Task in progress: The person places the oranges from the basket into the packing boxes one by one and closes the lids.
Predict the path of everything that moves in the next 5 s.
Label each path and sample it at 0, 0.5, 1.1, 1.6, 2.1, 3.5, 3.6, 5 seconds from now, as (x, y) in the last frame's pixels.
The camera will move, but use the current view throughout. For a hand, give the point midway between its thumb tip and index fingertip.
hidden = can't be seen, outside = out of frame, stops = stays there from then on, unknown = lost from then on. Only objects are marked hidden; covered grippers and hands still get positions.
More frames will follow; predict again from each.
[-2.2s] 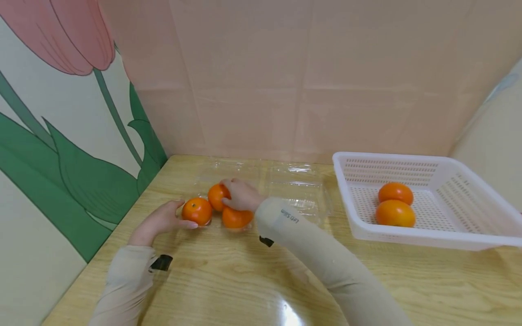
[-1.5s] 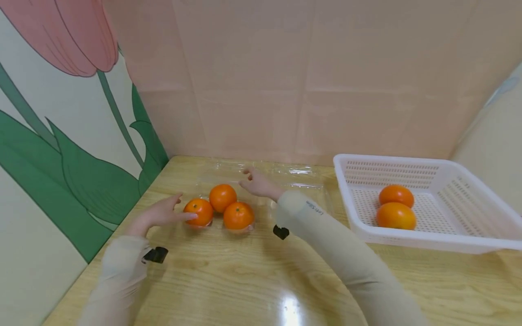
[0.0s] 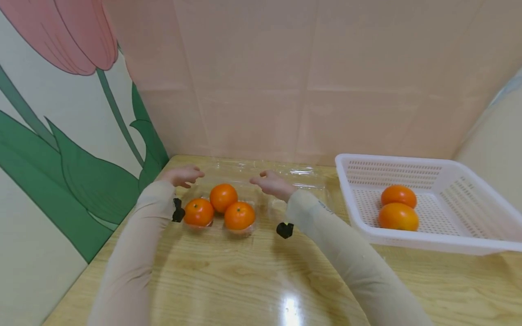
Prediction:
large clear plastic clamshell box: (226, 197) (226, 196) (226, 191) (226, 185) (226, 184) (226, 187) (225, 187) (222, 193)
left hand: (211, 172) (211, 171) (207, 166) (204, 164) (206, 164) (201, 157) (201, 156) (191, 155)
right hand: (265, 178) (267, 177) (269, 175) (269, 174) (268, 175) (269, 160) (269, 159) (266, 164)

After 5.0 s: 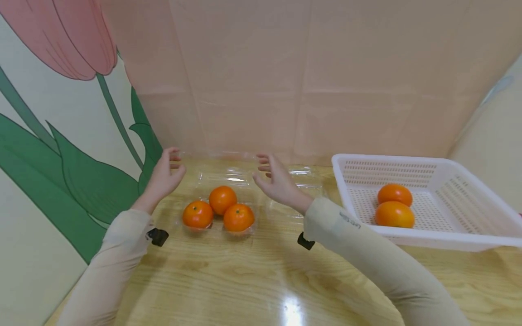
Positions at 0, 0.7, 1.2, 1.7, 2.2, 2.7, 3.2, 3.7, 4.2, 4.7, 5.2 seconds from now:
large clear plastic clamshell box: (221, 194) (220, 198) (219, 202) stops
left hand: (190, 157) (189, 172) (187, 184) (187, 199) (186, 213) (188, 220) (190, 226) (190, 226) (189, 225) stops
right hand: (264, 165) (264, 175) (263, 193) (263, 205) (263, 218) (263, 225) (262, 232) stops

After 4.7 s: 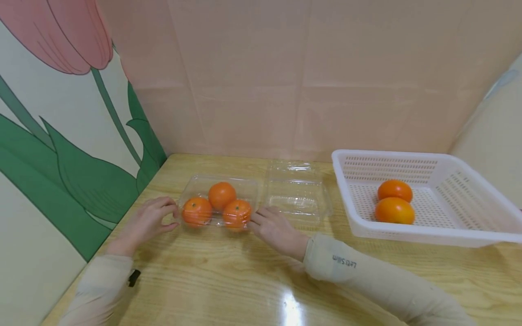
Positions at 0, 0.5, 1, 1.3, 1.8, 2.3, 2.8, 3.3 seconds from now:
left hand: (186, 222) (184, 222) (186, 222) (185, 222) (185, 222) (187, 219) (236, 203) (279, 211)
right hand: (261, 226) (261, 226) (261, 227) (261, 228) (263, 227) (264, 230) (287, 217) (337, 178)

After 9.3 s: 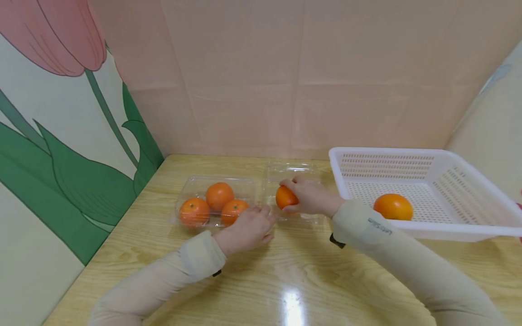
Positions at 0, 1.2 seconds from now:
right hand: (292, 197) (312, 178)

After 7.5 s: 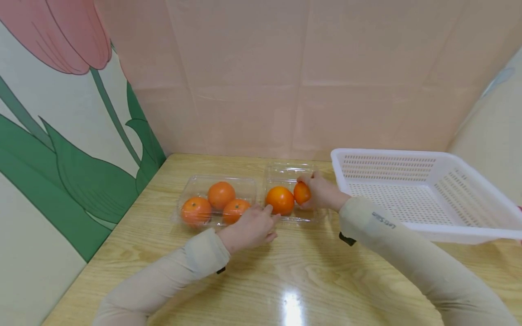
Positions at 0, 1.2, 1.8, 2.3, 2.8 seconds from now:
left hand: (288, 226) (291, 217) (294, 172) (293, 171) (304, 170)
right hand: (308, 195) (312, 187) (316, 174) stops

